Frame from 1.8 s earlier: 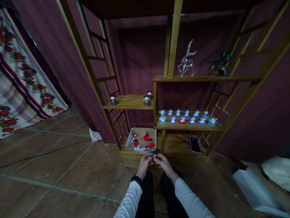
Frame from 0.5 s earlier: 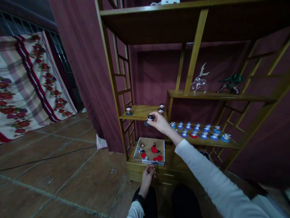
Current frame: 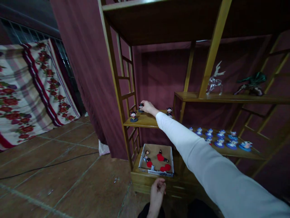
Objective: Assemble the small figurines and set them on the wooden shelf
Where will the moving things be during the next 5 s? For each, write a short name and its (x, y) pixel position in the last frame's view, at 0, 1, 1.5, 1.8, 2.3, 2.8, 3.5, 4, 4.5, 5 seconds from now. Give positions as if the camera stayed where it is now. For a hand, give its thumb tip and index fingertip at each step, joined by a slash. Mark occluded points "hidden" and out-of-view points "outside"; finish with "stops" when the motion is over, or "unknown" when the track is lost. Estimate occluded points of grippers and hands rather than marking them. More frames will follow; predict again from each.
left hand: (166, 183)/(165, 182) (164, 180)/(165, 181) (164, 180)/(165, 181) (165, 180)/(165, 181) (165, 180)/(166, 182) (166, 181)/(167, 183) (159, 179)/(159, 179) (149, 156)/(149, 155) (144, 150)/(144, 148) (144, 148)/(143, 147)
right hand: (141, 110)/(140, 106) (136, 113)/(136, 110) (136, 116)/(136, 108) (136, 116)/(137, 108) (136, 117)/(139, 105) (141, 113)/(141, 103) (174, 176)/(172, 174) (171, 167)/(167, 164) (158, 166)/(154, 164) (153, 168)/(152, 168)

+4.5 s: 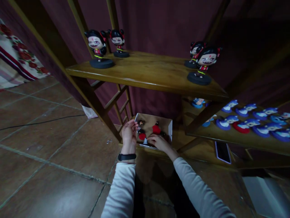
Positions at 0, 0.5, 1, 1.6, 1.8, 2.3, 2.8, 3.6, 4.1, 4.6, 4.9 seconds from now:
small white figurine: (145, 141) (149, 139) (153, 138) (149, 139) (149, 139) (149, 139) (149, 139) (149, 138) (150, 132) (158, 125) (160, 124)
round red base: (142, 136) (142, 136) (142, 136) (142, 136) (142, 136) (142, 136) (142, 136) (143, 135) (143, 134) (150, 131) (154, 129)
left hand: (134, 123)/(134, 121) (134, 121)/(133, 120) (135, 122)/(135, 120) (135, 122)/(134, 120) (134, 122)/(134, 120) (134, 123)/(134, 120) (143, 128)/(143, 127) (142, 133)/(140, 133) (144, 136)/(139, 134) unknown
right hand: (151, 142)/(147, 139) (145, 143)/(144, 142) (153, 141)/(150, 138) (161, 134)/(159, 129) (162, 135)/(160, 131) (161, 130)/(159, 126) (161, 135)/(158, 132) (150, 139)/(151, 137) (150, 133)/(150, 132) (157, 127)/(157, 126) (159, 126)/(158, 123)

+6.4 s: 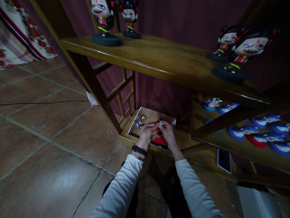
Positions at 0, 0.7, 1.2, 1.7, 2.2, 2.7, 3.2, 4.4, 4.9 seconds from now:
small white figurine: (160, 124) (160, 123) (160, 122) (157, 124) (155, 126) (157, 127) (154, 127) (156, 124) (155, 124)
right hand: (159, 126)/(159, 123) (159, 126)/(159, 123) (160, 126)/(160, 123) (158, 128)/(157, 125) (160, 125)/(159, 124) (161, 126)/(159, 123) (158, 127)/(156, 127) stops

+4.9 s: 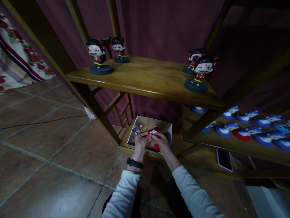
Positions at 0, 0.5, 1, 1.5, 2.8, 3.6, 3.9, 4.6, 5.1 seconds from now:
small white figurine: (153, 131) (158, 152) (173, 194) (181, 217) (172, 188) (172, 186) (173, 187) (179, 188) (181, 190)
round red base: (150, 133) (159, 159) (174, 203) (181, 210) (172, 198) (172, 196) (172, 196) (173, 190) (175, 189)
left hand: (153, 135)/(151, 133) (157, 156)/(156, 151) (172, 200)/(171, 190) outside/(176, 198) (172, 195)/(168, 184) (175, 196)/(169, 185) (175, 195)/(170, 185) (175, 200)/(170, 183) (177, 202)/(173, 187)
right hand: (154, 136)/(154, 133) (164, 156)/(160, 151) (184, 207)/(176, 191) outside/(188, 198) (178, 198)/(175, 189) (175, 195)/(174, 188) (176, 197)/(176, 190) (177, 196)/(175, 186) (177, 194)/(175, 184)

